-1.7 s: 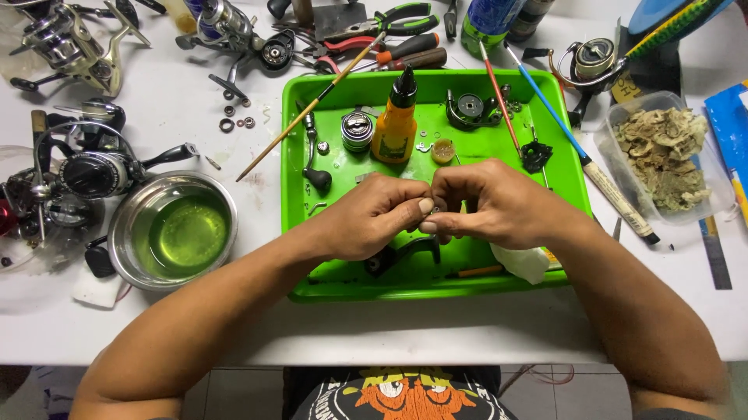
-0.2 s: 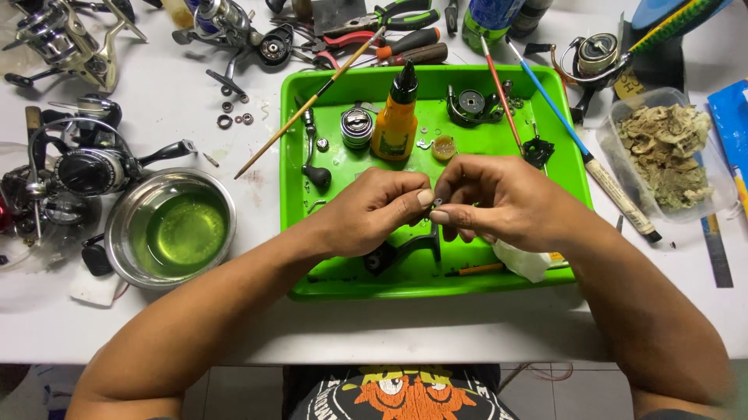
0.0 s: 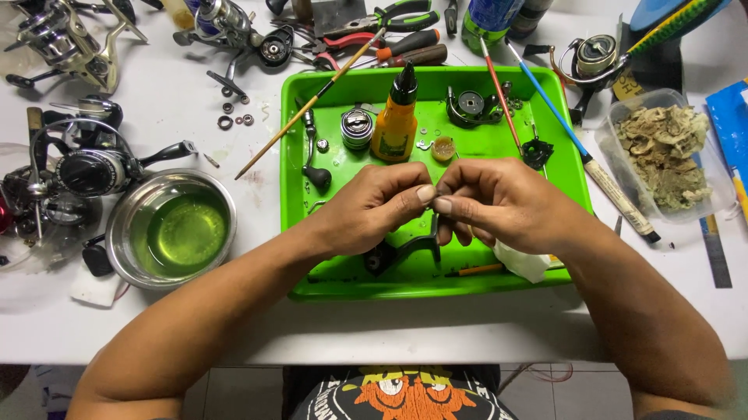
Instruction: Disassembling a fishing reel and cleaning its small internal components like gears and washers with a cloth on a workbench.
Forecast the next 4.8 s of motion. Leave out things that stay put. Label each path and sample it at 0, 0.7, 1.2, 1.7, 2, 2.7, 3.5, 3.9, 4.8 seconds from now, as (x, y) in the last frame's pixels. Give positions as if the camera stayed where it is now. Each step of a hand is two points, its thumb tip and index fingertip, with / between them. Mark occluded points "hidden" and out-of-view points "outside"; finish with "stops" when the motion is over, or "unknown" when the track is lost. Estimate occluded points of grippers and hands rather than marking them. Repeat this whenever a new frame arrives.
left hand: (433, 191)/(412, 212) (430, 196)/(426, 222) (428, 193)/(417, 219) (428, 187)/(423, 216) (428, 190)/(419, 216) (427, 191)/(419, 216) (431, 197)/(426, 218) (428, 192)/(419, 216) (428, 190)/(416, 213)
right hand: (437, 207)/(437, 213) (442, 214)/(437, 225) (437, 222)/(440, 231) (454, 201)/(443, 198) (444, 212)/(438, 202) (437, 221)/(438, 220) (435, 227)/(438, 225) (436, 219)/(440, 224) (431, 221)/(435, 218)

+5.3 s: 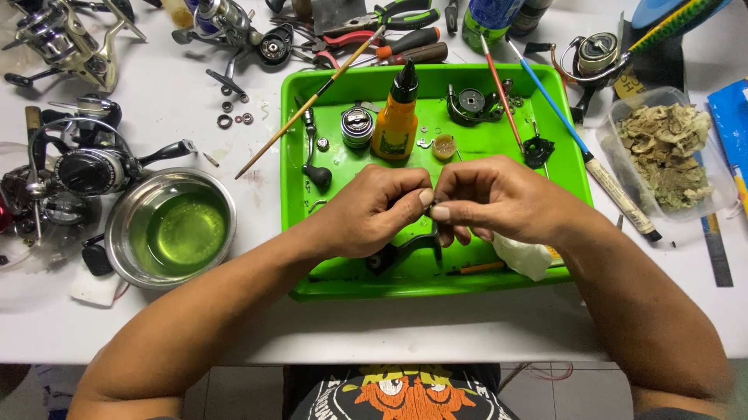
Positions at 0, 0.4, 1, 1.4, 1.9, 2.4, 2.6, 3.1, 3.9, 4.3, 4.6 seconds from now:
small flat metal reel part: (429, 207) (429, 201) (429, 194) (429, 185) (431, 180) (430, 178) (429, 178) (429, 179) (427, 176) stops
left hand: (427, 189)/(417, 213) (427, 186)/(418, 214) (428, 180)/(419, 210) (425, 176)/(424, 202) (428, 175)/(433, 192) (437, 180)/(437, 195) (431, 173)/(434, 188) (436, 178)/(439, 192) (429, 172)/(433, 190) stops
right hand: (433, 216)/(436, 219) (435, 204)/(435, 215) (436, 194)/(434, 204) (437, 186)/(437, 190) (437, 174)/(436, 180) (435, 167)/(436, 177) (437, 171)/(433, 173) (436, 171)/(431, 176) (434, 169)/(430, 172) stops

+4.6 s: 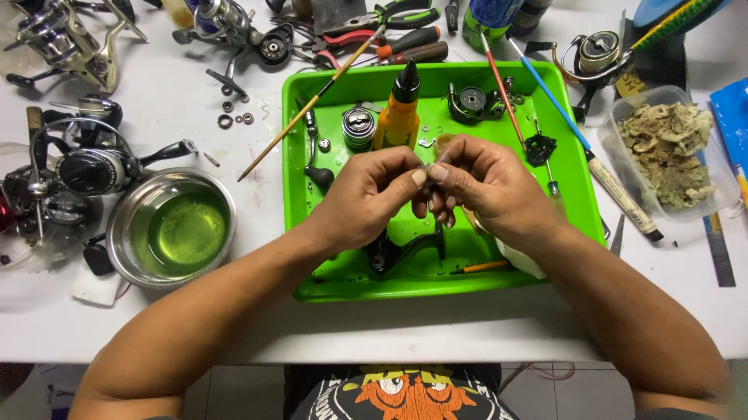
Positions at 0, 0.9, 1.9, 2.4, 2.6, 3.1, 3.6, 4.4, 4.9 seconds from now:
left hand: (430, 173)/(434, 191) (415, 161)/(421, 175) (422, 170)/(425, 189) (423, 173)/(427, 190) (424, 173)/(429, 192) (426, 173)/(427, 193) (427, 180)/(424, 194) (434, 187)/(428, 202) (429, 182)/(426, 196)
right hand: (430, 168)/(431, 175) (437, 168)/(430, 161) (434, 170)/(431, 182) (434, 176)/(428, 180) (435, 174)/(429, 180) (434, 175)/(430, 181) (434, 175)/(432, 185) (435, 172)/(432, 198) (435, 176)/(430, 198)

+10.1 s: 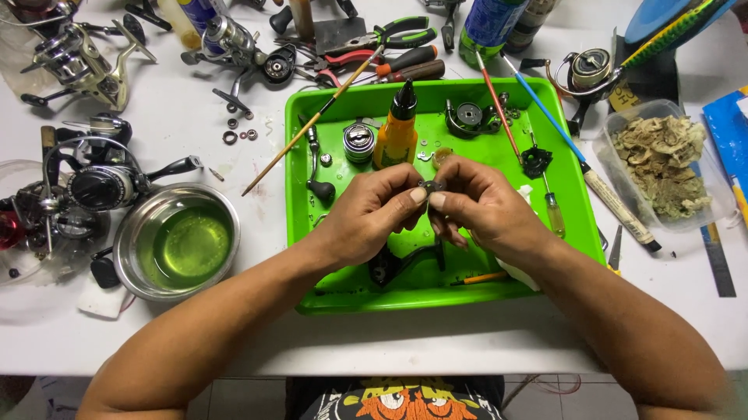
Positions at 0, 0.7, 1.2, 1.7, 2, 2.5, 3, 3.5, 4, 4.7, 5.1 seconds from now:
small dark piece of sandpaper: (434, 188) (434, 184) (431, 185) (444, 166) (438, 176) (431, 187) hidden hidden hidden hidden hidden
left hand: (422, 191)/(425, 208) (426, 190)/(430, 206) (424, 191)/(428, 207) (422, 192)/(419, 210) (417, 192)/(411, 210) (427, 201)/(419, 210) stops
right hand: (430, 197)/(432, 198) (434, 184)/(431, 196) (432, 192)/(434, 200) (446, 174)/(439, 190) (444, 178)/(448, 205) (439, 183)/(429, 195) (432, 191)/(437, 202) (424, 188)/(439, 206) (427, 189)/(438, 207) stops

